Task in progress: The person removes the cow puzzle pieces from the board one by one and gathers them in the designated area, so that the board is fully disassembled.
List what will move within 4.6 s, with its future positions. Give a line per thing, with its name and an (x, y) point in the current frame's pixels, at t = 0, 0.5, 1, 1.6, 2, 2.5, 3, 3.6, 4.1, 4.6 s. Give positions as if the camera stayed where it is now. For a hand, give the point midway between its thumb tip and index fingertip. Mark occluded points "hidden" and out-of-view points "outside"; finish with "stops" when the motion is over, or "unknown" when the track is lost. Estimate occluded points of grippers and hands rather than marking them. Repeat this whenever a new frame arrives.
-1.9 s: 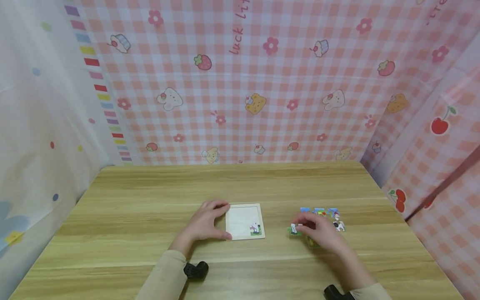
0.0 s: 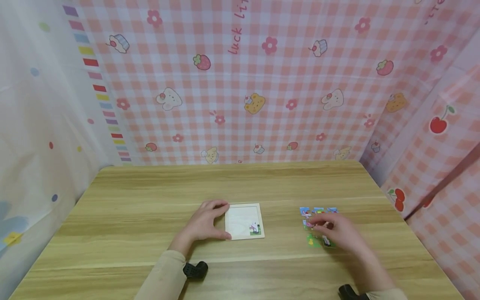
corner puzzle piece with cow udder and grass: (255, 229) (255, 229) (255, 229) (255, 229) (255, 229) (255, 229) (255, 229) (257, 229) (280, 229) (310, 234)
right hand: (306, 222) (271, 223) (252, 223) (250, 224) (250, 226) (250, 226) (251, 225) (255, 221) (276, 222) (302, 226)

